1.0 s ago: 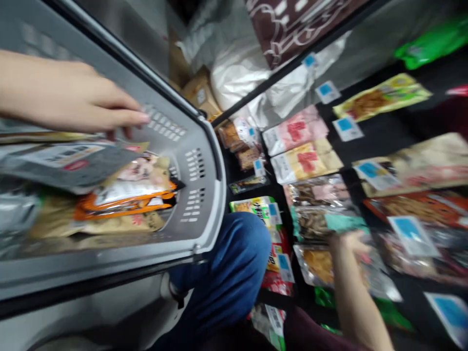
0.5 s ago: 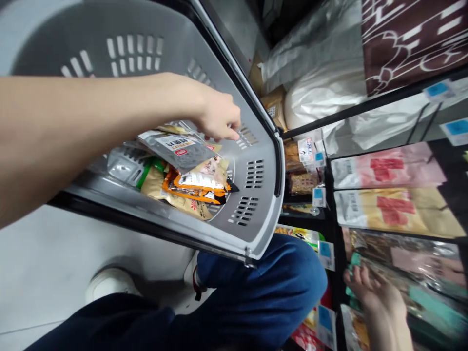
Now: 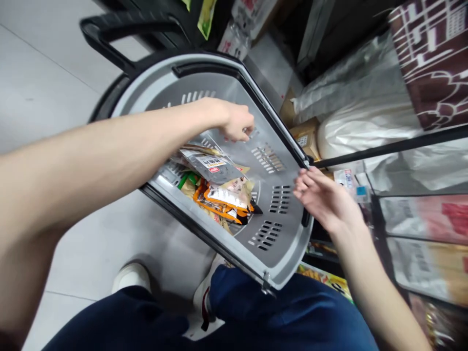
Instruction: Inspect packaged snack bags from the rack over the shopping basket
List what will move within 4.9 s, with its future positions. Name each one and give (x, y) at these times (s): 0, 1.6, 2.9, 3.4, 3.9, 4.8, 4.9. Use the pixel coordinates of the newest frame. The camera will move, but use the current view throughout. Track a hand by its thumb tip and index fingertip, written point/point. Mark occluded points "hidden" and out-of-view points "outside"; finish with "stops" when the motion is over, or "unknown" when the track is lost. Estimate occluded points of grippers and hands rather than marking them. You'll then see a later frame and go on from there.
silver cod fillet snack bag: (210, 165) (261, 122) (278, 100) stops
left hand: (244, 144)/(245, 138) (267, 110)/(254, 110) (264, 114)/(265, 87) (261, 112)/(265, 87) stops
right hand: (306, 174)/(308, 170) (301, 120)/(290, 137) (266, 132)/(266, 132) stops

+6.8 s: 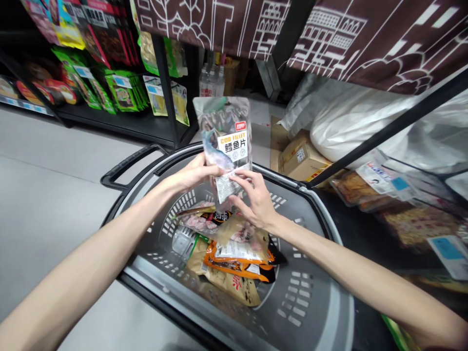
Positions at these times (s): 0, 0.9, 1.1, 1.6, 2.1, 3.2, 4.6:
silver cod fillet snack bag: (227, 149) (236, 162) stops
right hand: (230, 199)/(228, 179) (250, 176)/(249, 176) stops

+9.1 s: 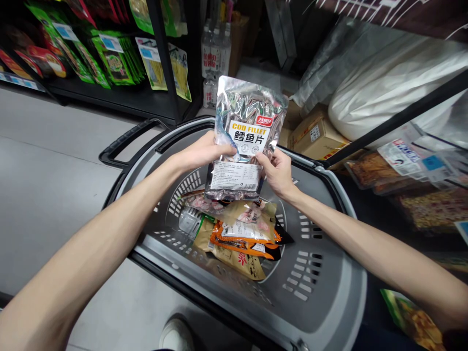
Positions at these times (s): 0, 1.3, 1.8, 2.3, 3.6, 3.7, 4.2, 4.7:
silver cod fillet snack bag: (245, 138) (243, 143) (242, 151) (247, 147) (253, 148) (253, 148) (267, 141) (323, 168)
left hand: (235, 154)/(241, 145) (250, 149)/(247, 144) (231, 146)/(235, 132) (233, 146)/(238, 123) (243, 149)/(242, 126) (245, 148)/(241, 125) (229, 138)/(233, 135) (234, 156)/(250, 132)
right hand: (257, 153)/(257, 156) (249, 167)/(242, 148) (264, 150)/(274, 135) (264, 152)/(273, 140) (268, 148)/(275, 136) (269, 145)/(275, 135) (285, 128)/(285, 127) (341, 191)/(345, 186)

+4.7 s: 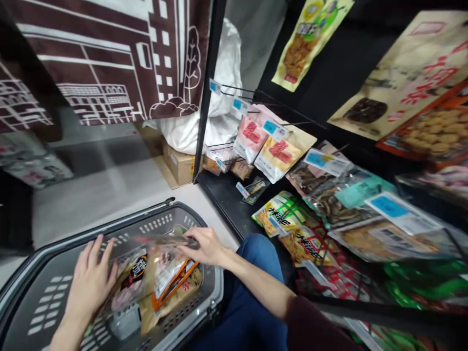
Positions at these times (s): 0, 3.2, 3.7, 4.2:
silver cod fillet snack bag: (165, 244) (391, 234) hidden hidden
right hand: (178, 249)/(182, 240) (445, 251)/(450, 265) unknown

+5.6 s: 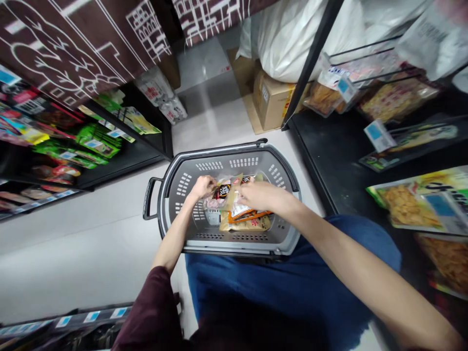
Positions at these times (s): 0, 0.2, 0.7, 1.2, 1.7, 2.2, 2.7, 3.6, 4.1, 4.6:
narrow clear bamboo shoot packet: (218, 183) (213, 176) (205, 179) (245, 151) (235, 157) (234, 156) (245, 161) (243, 167) (245, 167) (240, 168)
left hand: (214, 185)/(215, 186) (208, 172)/(207, 172) (200, 167)/(196, 167) (230, 176)/(231, 165) (235, 173)/(231, 161) (238, 177)/(239, 166) (245, 182)/(242, 174) (246, 183)/(241, 177) (247, 185)/(239, 180) (239, 178)/(235, 179)
right hand: (240, 199)/(236, 194) (248, 184)/(247, 171) (213, 203)/(215, 177) (236, 154)/(238, 155) (235, 149)/(233, 151) (234, 160)/(238, 153) (237, 164)/(242, 156) (235, 165)/(241, 158) (233, 166)/(240, 160) (236, 164)/(237, 161)

